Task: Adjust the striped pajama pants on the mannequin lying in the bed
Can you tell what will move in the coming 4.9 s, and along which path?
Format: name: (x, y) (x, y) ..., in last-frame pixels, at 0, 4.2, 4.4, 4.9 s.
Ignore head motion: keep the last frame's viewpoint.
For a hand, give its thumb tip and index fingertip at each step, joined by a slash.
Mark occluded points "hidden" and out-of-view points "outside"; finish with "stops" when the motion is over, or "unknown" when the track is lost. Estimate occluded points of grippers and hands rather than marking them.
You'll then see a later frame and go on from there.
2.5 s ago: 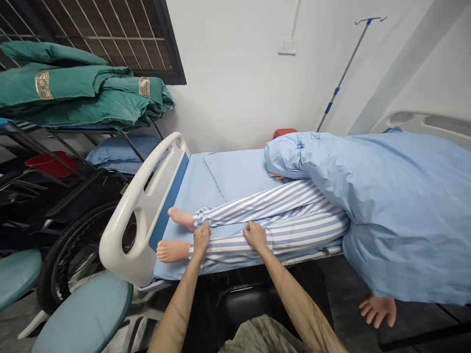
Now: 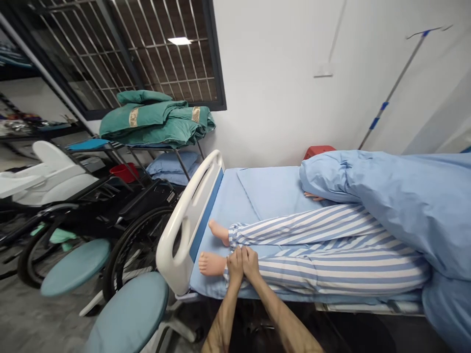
blue and white striped pajama pants: (330, 252) (324, 249) (324, 248) (320, 250)

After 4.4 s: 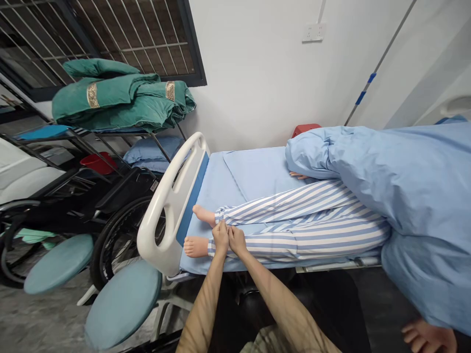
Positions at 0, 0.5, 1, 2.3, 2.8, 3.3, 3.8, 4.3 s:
blue and white striped pajama pants: (303, 224) (300, 225) (300, 225) (297, 226) (298, 226) (293, 227) (292, 224) (296, 226)
left hand: (222, 223)/(223, 233) (226, 229)/(230, 235) (225, 228)/(229, 232) (229, 229)/(233, 233) (231, 219)/(234, 230) (238, 226)/(242, 233) (240, 226)/(243, 235) (245, 219)/(249, 229)
right hand: (229, 229)/(227, 237) (229, 226)/(227, 235) (231, 231)/(229, 238) (236, 231)/(236, 237) (241, 226)/(239, 235) (241, 225)/(239, 234) (247, 230)/(247, 236) (253, 224)/(253, 234)

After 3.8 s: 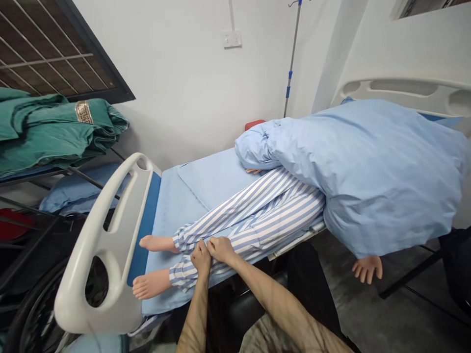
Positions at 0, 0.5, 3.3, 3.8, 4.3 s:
left hand: (202, 242)/(206, 249) (200, 234)/(208, 242) (226, 229)/(231, 236) unknown
right hand: (208, 243)/(210, 249) (214, 234)/(215, 245) (230, 228)/(231, 236) (235, 223)/(237, 233) (233, 220)/(237, 229)

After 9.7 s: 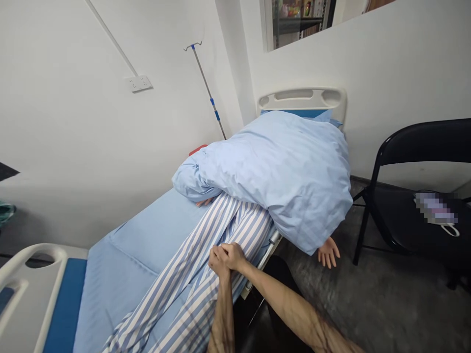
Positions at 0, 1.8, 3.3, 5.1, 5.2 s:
right hand: (219, 248)/(223, 258) (226, 232)/(229, 243) (233, 223)/(234, 232) (235, 207)/(241, 215) (237, 205)/(243, 213)

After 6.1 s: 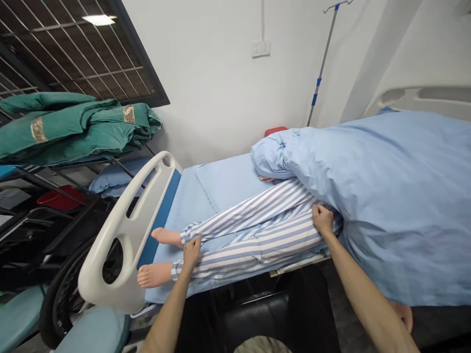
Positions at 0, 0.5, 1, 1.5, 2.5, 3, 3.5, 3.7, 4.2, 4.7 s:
right hand: (314, 206)/(314, 215) (209, 225)/(214, 236) (199, 247)/(201, 255) (202, 241)/(201, 251) (212, 240)/(214, 251) (215, 238)/(217, 247) (213, 230)/(217, 241) (218, 236)/(220, 246) (223, 236)/(223, 246) (222, 235)/(224, 245)

